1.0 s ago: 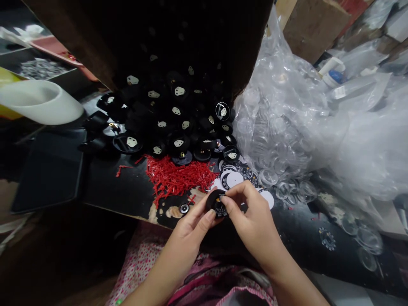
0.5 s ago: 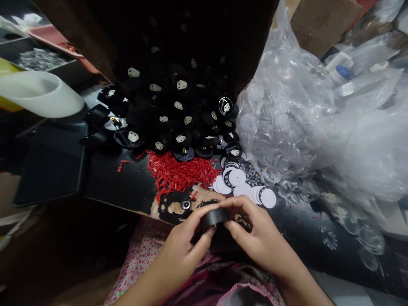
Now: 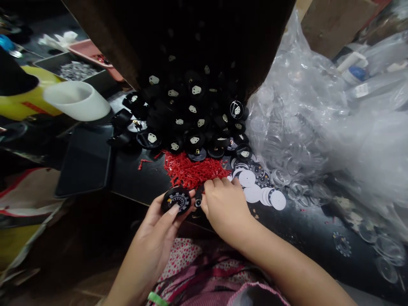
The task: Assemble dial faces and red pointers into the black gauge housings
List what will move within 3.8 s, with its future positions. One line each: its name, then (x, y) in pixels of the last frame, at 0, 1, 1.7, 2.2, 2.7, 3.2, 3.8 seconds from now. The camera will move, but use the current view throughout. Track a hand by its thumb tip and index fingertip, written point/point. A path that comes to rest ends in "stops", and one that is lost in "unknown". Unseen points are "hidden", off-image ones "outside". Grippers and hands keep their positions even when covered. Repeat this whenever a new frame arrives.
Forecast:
black gauge housing: (176, 201) (217, 189) (221, 200) (221, 195) (226, 196) (238, 202) (239, 209)
black numbered dial face: (178, 202) (218, 190) (221, 194) (223, 197) (228, 198) (239, 203) hidden
red pointer: hidden (222, 198) (224, 200) (226, 201) (230, 197) (238, 202) hidden
clear gauge cover: hidden hidden hidden hidden (302, 189) (294, 182) (244, 208)
left hand: (179, 201)/(179, 191) (214, 192)/(212, 178) (222, 206)/(223, 195) (225, 201)/(226, 188) (223, 198)/(224, 188) (230, 197)/(237, 189) (246, 213)/(245, 196)
right hand: (206, 193)/(207, 192) (226, 202)/(225, 207) (230, 207)/(232, 220) (232, 207)/(231, 213) (237, 197)/(235, 203) (289, 180)/(282, 174) (243, 193)/(242, 202)

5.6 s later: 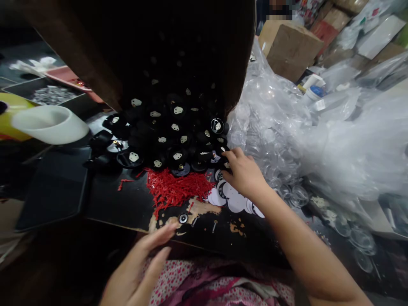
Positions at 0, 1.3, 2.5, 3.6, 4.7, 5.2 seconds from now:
black gauge housing: hidden (202, 205) (165, 226) (199, 209) (196, 226) (206, 214)
black numbered dial face: hidden (225, 210) (167, 226) (201, 212) hidden hidden
red pointer: hidden hidden hidden (200, 216) hidden (209, 216)
left hand: (179, 244)/(182, 221) (196, 202)/(203, 191) (168, 227)/(170, 214) (200, 216)/(199, 203) (198, 232)/(197, 216) (202, 220)/(201, 202)
right hand: (226, 171)/(223, 155) (229, 205)/(225, 196) (197, 210)/(194, 208) (206, 218)/(207, 224) (205, 228)/(202, 241) (211, 216)/(208, 220)

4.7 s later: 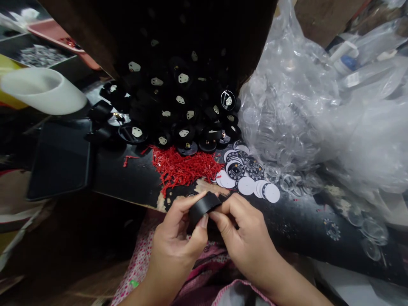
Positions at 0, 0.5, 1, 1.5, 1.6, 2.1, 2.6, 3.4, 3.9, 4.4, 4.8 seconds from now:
black gauge housing: (205, 207) (215, 195) (223, 195) (226, 190) (227, 194) (232, 205) (237, 207) hidden hidden hidden hidden
clear gauge cover: hidden hidden (275, 172) (226, 188) (227, 193) (233, 206) (237, 209) hidden hidden hidden hidden
black gauge housing: hidden hidden hidden hidden hidden hidden hidden hidden (146, 138) (204, 195) (206, 196)
left hand: (207, 212)/(207, 196) (211, 201)/(210, 183) (218, 197)/(221, 185) (221, 185)/(231, 183) (224, 188)/(231, 183) (235, 207)/(235, 190) (239, 210)/(240, 191) (130, 225)/(128, 203) (165, 145)/(146, 123) (198, 193)/(203, 180) (196, 183)/(211, 184)
right hand: (215, 210)/(213, 222) (221, 198)/(217, 202) (268, 178)/(264, 167) (230, 205)/(229, 185) (230, 204)/(225, 189) (238, 181)/(236, 196) (247, 186)/(237, 197) (215, 197)/(213, 207) (211, 203)/(207, 209) (234, 183)/(232, 166) (238, 173)/(240, 159)

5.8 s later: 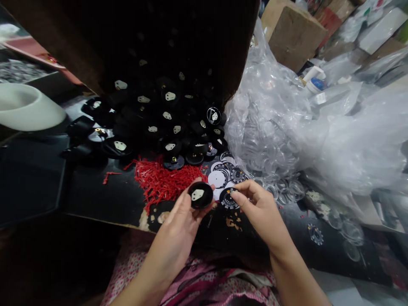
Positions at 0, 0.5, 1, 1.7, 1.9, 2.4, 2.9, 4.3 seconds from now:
black gauge housing: (200, 196) (215, 204) (206, 223) (179, 205) (177, 206) (197, 201) (198, 209) (209, 212)
black numbered dial face: (229, 199) (219, 208) (208, 225) (180, 206) (177, 207) (198, 202) hidden (212, 213)
red pointer: hidden hidden hidden (200, 203) (202, 205) (200, 206) hidden (210, 213)
left hand: (190, 190)/(201, 182) (210, 210)/(213, 192) (207, 224)/(210, 207) (179, 204)/(185, 194) (174, 203)/(180, 191) (200, 207)/(201, 195) (201, 214)/(202, 202) (210, 206)/(213, 200)
right hand: (232, 193)/(231, 194) (221, 199)/(227, 202) (219, 219)/(213, 211) (201, 205)/(204, 205) (205, 206)/(207, 211) (206, 206)/(207, 214) (208, 213)/(211, 224) (254, 189)/(258, 178)

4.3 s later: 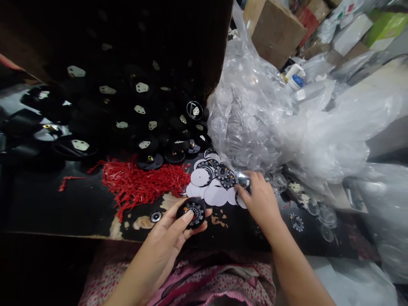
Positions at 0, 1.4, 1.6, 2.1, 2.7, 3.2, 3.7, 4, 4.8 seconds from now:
black gauge housing: (192, 212) (197, 206) (196, 212) (179, 228) hidden hidden hidden hidden hidden
clear gauge cover: (243, 180) (197, 205) (197, 214) (180, 230) hidden hidden hidden hidden hidden
black gauge housing: hidden hidden hidden hidden (57, 145) (141, 195) (175, 198) (179, 197) (189, 195)
black numbered dial face: hidden hidden hidden hidden hidden (203, 179) (199, 191) (200, 193) (192, 198)
left hand: (193, 206)/(196, 199) (190, 204)/(199, 193) (201, 211)/(203, 195) (181, 234)/(185, 215) (77, 143)/(59, 130) (142, 198)/(140, 181) (162, 195)/(178, 185) (167, 192)/(184, 182) (183, 199)/(186, 184)
right hand: (240, 185)/(244, 173) (207, 204)/(194, 191) (203, 202)/(195, 199) (184, 198)/(189, 218) (177, 221)/(175, 234) (203, 179)/(203, 170) (207, 189)/(202, 190) (201, 197)/(196, 190) (197, 191)/(203, 199)

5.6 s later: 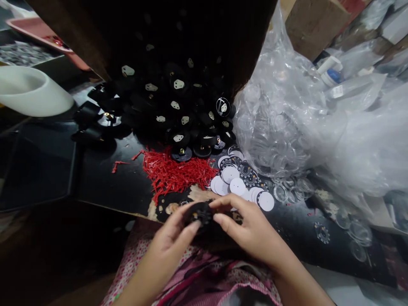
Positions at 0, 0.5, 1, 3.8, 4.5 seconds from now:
black gauge housing: (198, 217) (175, 172) (190, 191) (186, 185) (186, 205)
black numbered dial face: (201, 218) (177, 173) (192, 193) (187, 186) (186, 205)
left hand: (196, 212)/(197, 200) (175, 172)/(178, 162) (190, 190)/(194, 181) (189, 186)/(184, 172) (186, 206)/(193, 201)
right hand: (219, 210)/(213, 207) (213, 183)/(215, 185) (210, 190)/(212, 195) (273, 210)/(263, 206) (206, 206)/(205, 207)

